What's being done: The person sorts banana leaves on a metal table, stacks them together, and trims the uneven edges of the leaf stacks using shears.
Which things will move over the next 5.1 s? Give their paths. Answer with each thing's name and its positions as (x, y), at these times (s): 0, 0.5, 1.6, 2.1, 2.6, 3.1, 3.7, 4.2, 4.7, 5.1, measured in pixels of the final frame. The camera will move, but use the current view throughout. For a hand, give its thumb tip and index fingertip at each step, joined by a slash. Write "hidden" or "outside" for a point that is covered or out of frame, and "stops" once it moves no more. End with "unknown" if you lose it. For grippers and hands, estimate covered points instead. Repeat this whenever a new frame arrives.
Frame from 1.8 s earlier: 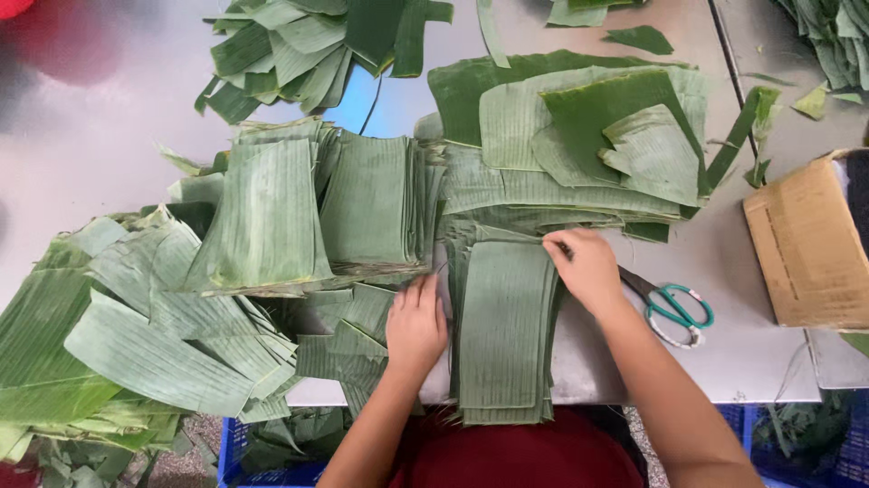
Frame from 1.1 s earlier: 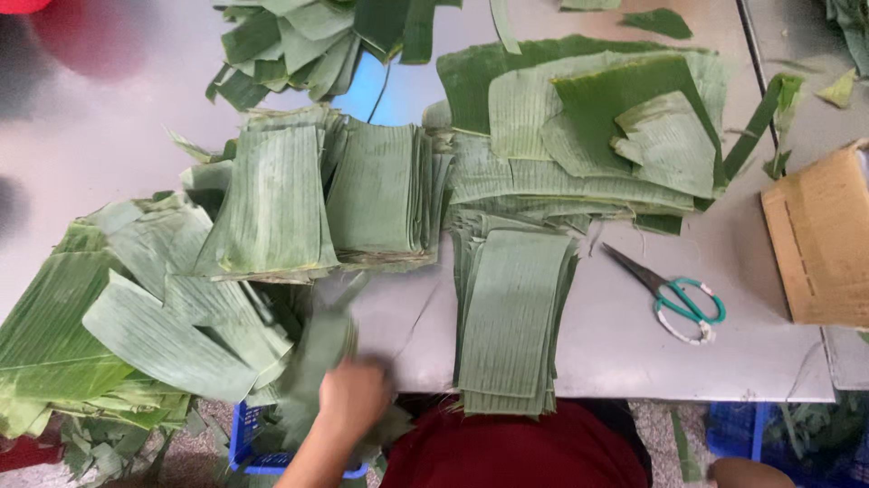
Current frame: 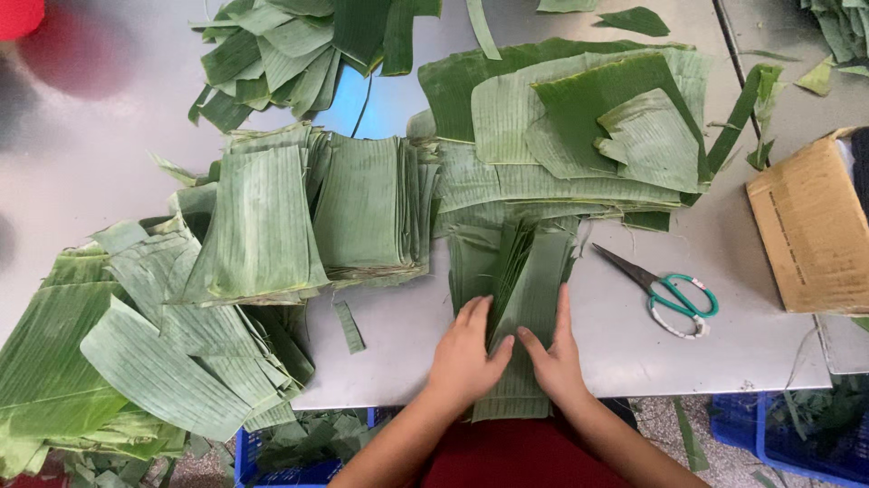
teal-handled shears: (660, 290) (660, 290) (660, 290) (660, 290) (660, 290) (660, 290) (660, 310) (634, 339) (619, 342) (617, 326)
thick stack of pale banana leaves: (530, 309) (569, 303) (527, 280) (539, 322) (522, 332) (414, 269) (487, 309) (501, 333) (494, 334) (504, 327)
left hand: (505, 335)/(480, 290) (516, 370)/(514, 322) (519, 319)/(477, 247) (504, 321)/(496, 283) (494, 321)/(500, 290) (408, 258)/(409, 236) (483, 296)/(486, 269) (500, 335)/(500, 292) (504, 318)/(507, 290) (515, 316)/(517, 294)
right hand: (522, 330)/(563, 286) (545, 332)/(512, 307) (534, 311)/(555, 250) (522, 300)/(525, 270) (547, 323)/(536, 296) (721, 447)/(734, 440) (655, 328)/(669, 306) (602, 375)/(628, 296) (620, 347)/(621, 323) (602, 332)/(599, 295)

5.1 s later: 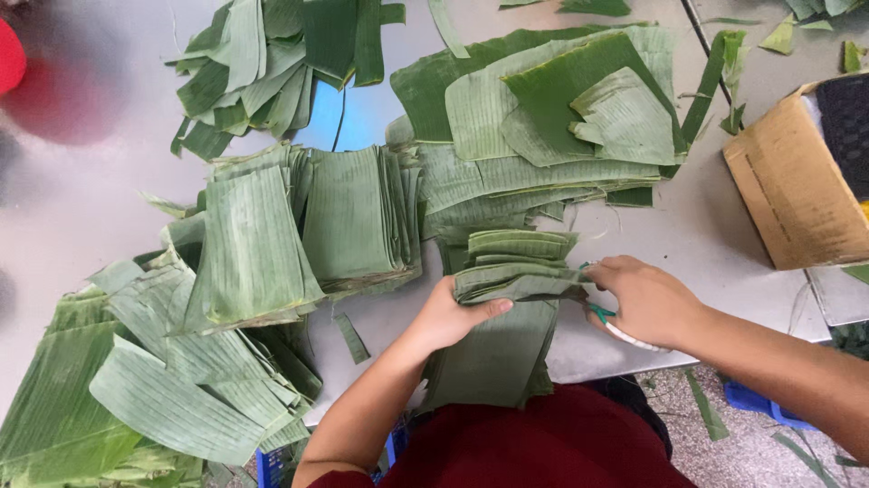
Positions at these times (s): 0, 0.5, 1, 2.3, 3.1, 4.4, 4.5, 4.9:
teal-handled shears: (592, 306) (603, 316) (603, 310) (651, 346) (777, 280) (739, 268) stops
thick stack of pale banana leaves: (500, 321) (516, 328) (523, 336) (552, 353) (493, 355) (370, 421) (320, 451) (241, 483)
bunch of wide leaf trimmings: hidden hidden hidden hidden (604, 272) (647, 218) (658, 218) hidden
left hand: (507, 309)/(508, 287) (515, 320)/(520, 296) (522, 323)/(532, 300) (581, 346)/(596, 317) (471, 342)/(489, 312) (382, 356)/(422, 341) (335, 364)/(375, 345) (176, 465)/(222, 428)
right hand: (595, 315)/(588, 280) (596, 316)/(594, 281) (596, 315)/(599, 289) (632, 331)/(634, 304) (752, 299)/(789, 295) (615, 231)/(625, 214) (611, 225)/(621, 209) (459, 378)/(445, 341)

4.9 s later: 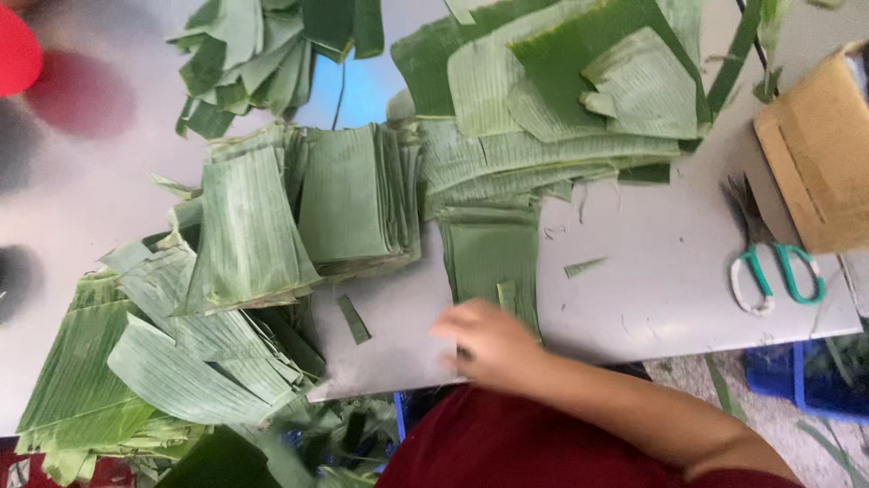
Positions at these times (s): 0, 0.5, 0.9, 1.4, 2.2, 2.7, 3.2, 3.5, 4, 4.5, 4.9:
thick stack of pale banana leaves: (224, 461) (238, 419) (246, 267) (354, 217) (325, 209) stops
thin stack of darker banana leaves: (492, 264) (492, 264) (492, 264) (492, 264) (492, 264) (465, 287) (485, 288) (518, 285) (500, 289) (501, 292) (500, 239)
left hand: (160, 442)/(205, 408) (143, 388)/(201, 349) (234, 220)/(256, 204) (324, 159)/(330, 148) (258, 166)/(222, 146) (453, 325)/(425, 273) (482, 332)/(463, 281) (491, 373)/(502, 326) (511, 302)/(504, 255) (526, 298)/(483, 247) (496, 247)/(490, 231)
right hand: (449, 363)/(436, 325) (557, 277)/(555, 262) (550, 257)/(552, 251) (418, 285)/(425, 251) (356, 212)/(382, 187) (495, 284)/(518, 276) (514, 323)/(508, 295) (528, 319)/(497, 306) (528, 305)/(541, 239) (538, 294)/(534, 244) (508, 249)/(509, 237)

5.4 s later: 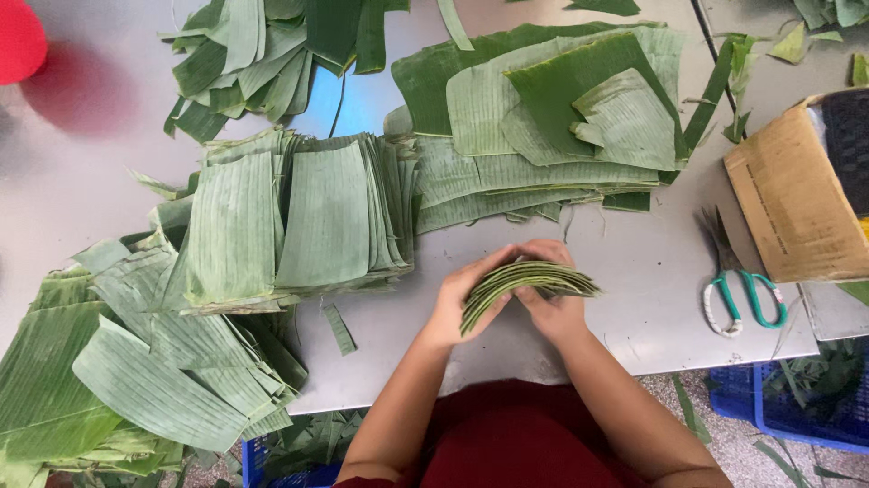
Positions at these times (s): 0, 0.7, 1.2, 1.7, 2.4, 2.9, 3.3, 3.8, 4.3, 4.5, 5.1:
teal-handled shears: (732, 272) (699, 272) (566, 332) (563, 334) (565, 339) (557, 338) (553, 343) (667, 266) (667, 252) stops
thin stack of darker banana leaves: (523, 285) (470, 292) (480, 332) (466, 347) (481, 359) (475, 358) (477, 376) (364, 297) (335, 203) (329, 199) (329, 199)
bunch of short leaf trimmings: hidden hidden hidden hidden hidden hidden (513, 279) (513, 279) (500, 277) (436, 295) hidden
left hand: (507, 289)/(505, 248) (469, 281)/(467, 260) (480, 305)/(469, 286) (483, 314)/(480, 295) (505, 336)/(508, 318) (504, 338)/(511, 316) (511, 351)/(511, 335) (349, 266)/(349, 246) (315, 175)/(283, 131) (313, 177)/(282, 120) (442, 284)/(441, 254)
right hand: (513, 284)/(524, 247) (701, 295)/(732, 275) (553, 354)/(569, 312) (555, 344)/(571, 329) (562, 336)/(566, 317) (553, 334)/(560, 314) (540, 338)/(565, 330) (668, 292)/(687, 278) (514, 269)/(524, 229) (451, 320)/(446, 273) (515, 191)/(518, 172)

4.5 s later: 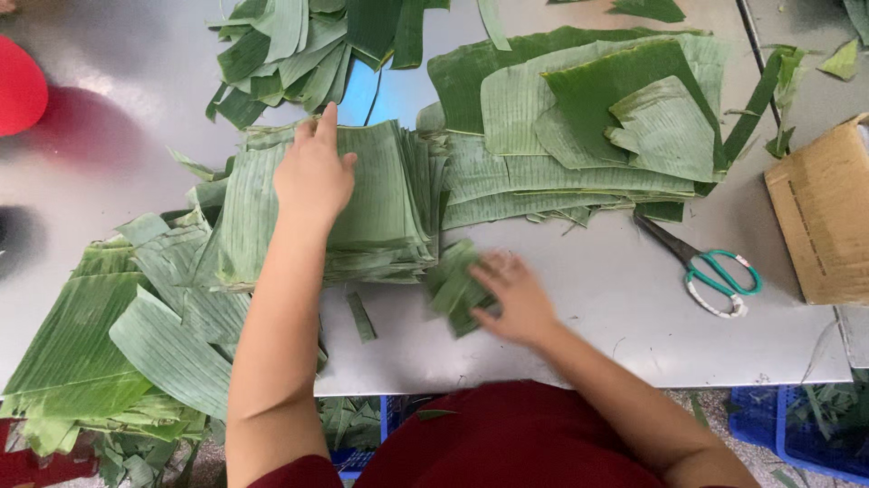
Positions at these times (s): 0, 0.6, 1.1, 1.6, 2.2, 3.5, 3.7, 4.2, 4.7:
dark green banana leaf piece: (603, 85) (603, 85) (691, 94) (558, 230) (539, 268) (572, 251) (596, 248) (461, 263) (335, 294)
left hand: (351, 163)/(326, 104) (472, 275)/(474, 246) (397, 413)/(390, 412) (505, 261)/(505, 248) (495, 260)/(513, 258) (484, 282)/(449, 237) (497, 289)/(473, 245) (470, 265)/(493, 277) (352, 319)/(329, 306)
right hand: (473, 315)/(471, 267) (548, 191)/(553, 171) (731, 121)/(733, 98) (606, 265)/(615, 253) (572, 292)/(559, 298) (595, 268)/(606, 252) (614, 271)/(618, 247) (611, 394)/(585, 393) (588, 203)/(603, 171)

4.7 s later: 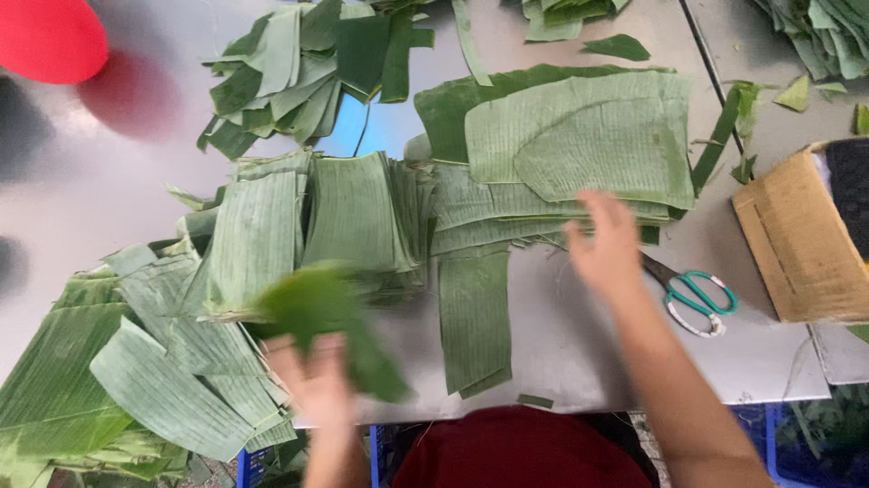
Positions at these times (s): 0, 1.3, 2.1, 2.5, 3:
dark green banana leaf piece: (326, 323) (198, 356) stops
pale rounded banana leaf piece: (604, 152) (446, 275) (433, 287) (397, 308) (520, 291)
left hand: (342, 347)/(319, 335) (458, 319)/(462, 292) (438, 319)/(452, 318) (433, 330)/(439, 330) (464, 336)/(479, 331)
right hand: (569, 230)/(581, 199) (512, 340)/(522, 304) (600, 268)/(591, 259) (600, 254)/(599, 247) (533, 307)/(523, 297)

